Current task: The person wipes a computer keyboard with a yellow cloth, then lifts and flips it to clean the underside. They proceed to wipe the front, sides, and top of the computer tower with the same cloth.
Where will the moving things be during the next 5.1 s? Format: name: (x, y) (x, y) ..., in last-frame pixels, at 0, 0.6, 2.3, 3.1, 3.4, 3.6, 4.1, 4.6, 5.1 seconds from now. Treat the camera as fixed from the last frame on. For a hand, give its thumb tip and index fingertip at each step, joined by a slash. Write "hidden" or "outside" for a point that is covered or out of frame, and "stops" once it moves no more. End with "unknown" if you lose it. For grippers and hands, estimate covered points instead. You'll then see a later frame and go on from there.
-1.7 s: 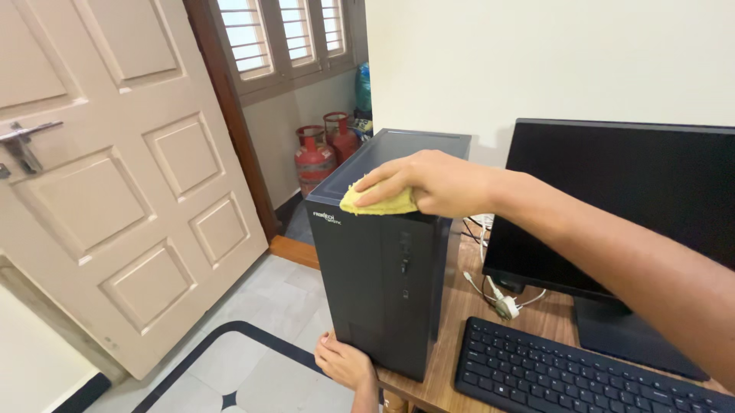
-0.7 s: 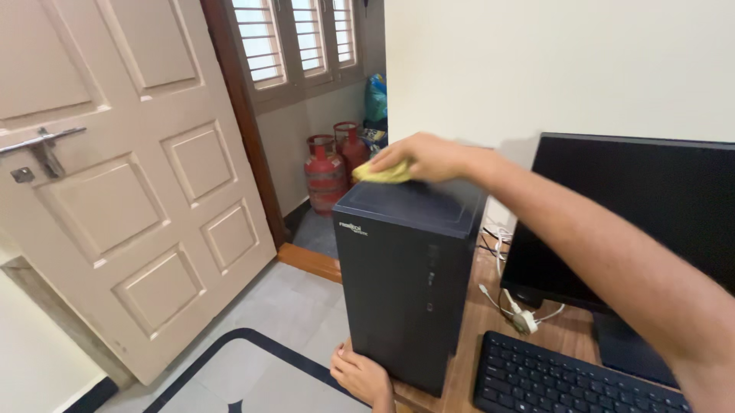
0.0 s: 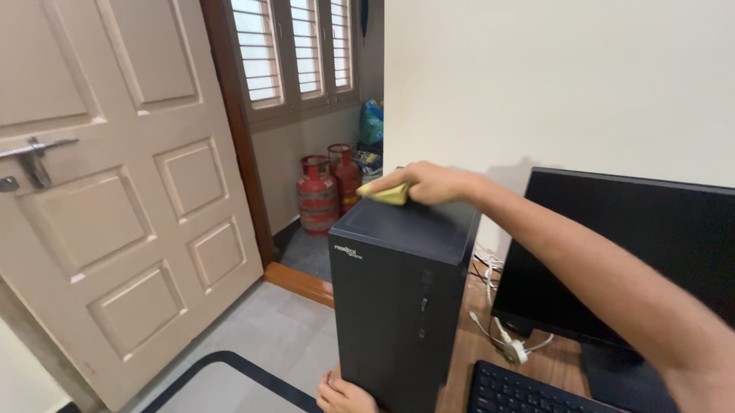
yellow cloth: (387, 193) (439, 198) (438, 191) (424, 195) (387, 220) (446, 238) (456, 215) (444, 163) (434, 177)
left hand: (331, 379)/(328, 372) (330, 385)/(327, 378) (323, 370)/(318, 365) (398, 271)/(367, 228) (394, 274)/(352, 225) (399, 276)/(368, 225) (461, 275)/(439, 238) (458, 280)/(441, 251) (461, 287)/(437, 252)
right hand: (420, 193)/(367, 190) (464, 194)/(428, 196) (456, 189)/(425, 185) (442, 195)/(412, 189) (417, 223)/(369, 224) (491, 242)/(432, 249) (505, 212)/(440, 216) (448, 159)/(466, 165) (440, 180)/(425, 170)

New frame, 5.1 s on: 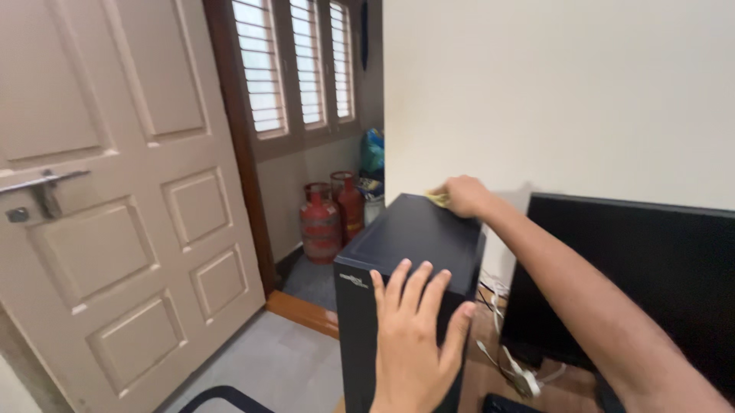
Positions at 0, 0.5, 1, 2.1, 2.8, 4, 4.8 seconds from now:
yellow cloth: (438, 198) (424, 194) (472, 198) (499, 178) (398, 215) (437, 246) (428, 239)
left hand: (468, 306)/(443, 272) (466, 301)/(446, 270) (465, 304)/(446, 269) (464, 304)/(447, 269) (473, 316)/(439, 267) (353, 292)/(327, 253) (314, 302)/(343, 267)
right hand: (443, 201)/(428, 191) (439, 193)/(417, 190) (472, 197)/(480, 193) (515, 180)/(486, 184) (433, 214)/(389, 215) (469, 253)/(420, 253) (458, 244)/(421, 227)

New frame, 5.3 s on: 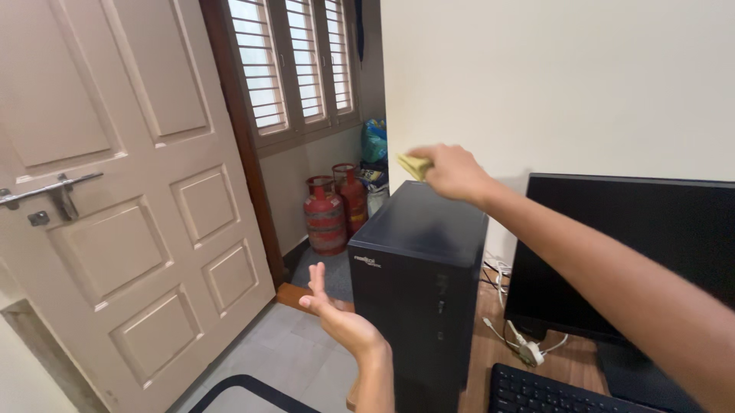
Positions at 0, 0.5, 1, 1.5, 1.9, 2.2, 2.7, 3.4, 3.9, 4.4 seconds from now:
yellow cloth: (415, 166) (324, 267) (452, 197) (349, 219) (372, 301) (394, 406) (407, 355) (473, 290) outside (481, 366)
left hand: (300, 302)/(323, 261) (292, 313)/(314, 272) (212, 323)/(201, 290) (304, 386)/(306, 389) (302, 391)/(313, 394) (302, 376)/(293, 364) (354, 321)/(346, 298) (432, 316)/(422, 282) (449, 352)/(414, 313) (453, 379)/(412, 336)
right hand: (433, 171)/(407, 153) (354, 259)/(295, 254) (480, 201)/(439, 188) (386, 231)/(343, 202) (370, 343)/(353, 311) outside (408, 402)/(394, 366) (492, 334)/(462, 298) outside/(532, 393) (490, 397)/(479, 350)

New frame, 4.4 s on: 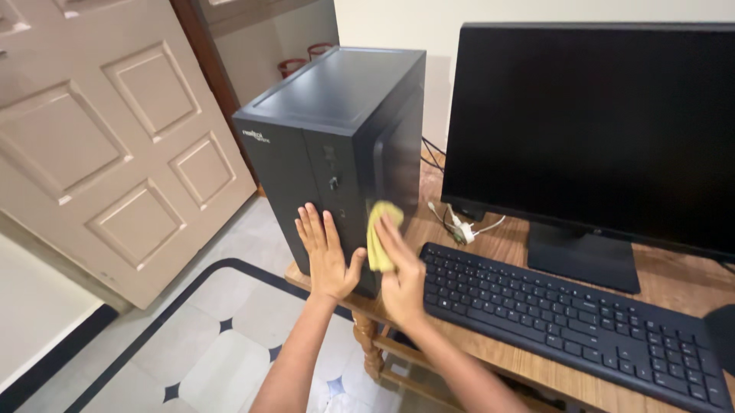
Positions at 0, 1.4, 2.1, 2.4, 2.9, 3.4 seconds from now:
yellow cloth: (382, 234) (423, 84) (403, 251) (399, 214) (399, 208) (425, 120)
left hand: (366, 248)/(323, 210) (357, 173)/(347, 130) (354, 170)/(352, 132) (351, 172)/(351, 133) (355, 178)/(345, 132) (355, 197)/(330, 161)
right hand: (391, 260)/(379, 220) (429, 122)/(432, 71) (403, 248)/(397, 242) (407, 215)/(398, 197) (401, 230)/(401, 188) (434, 139)/(434, 100)

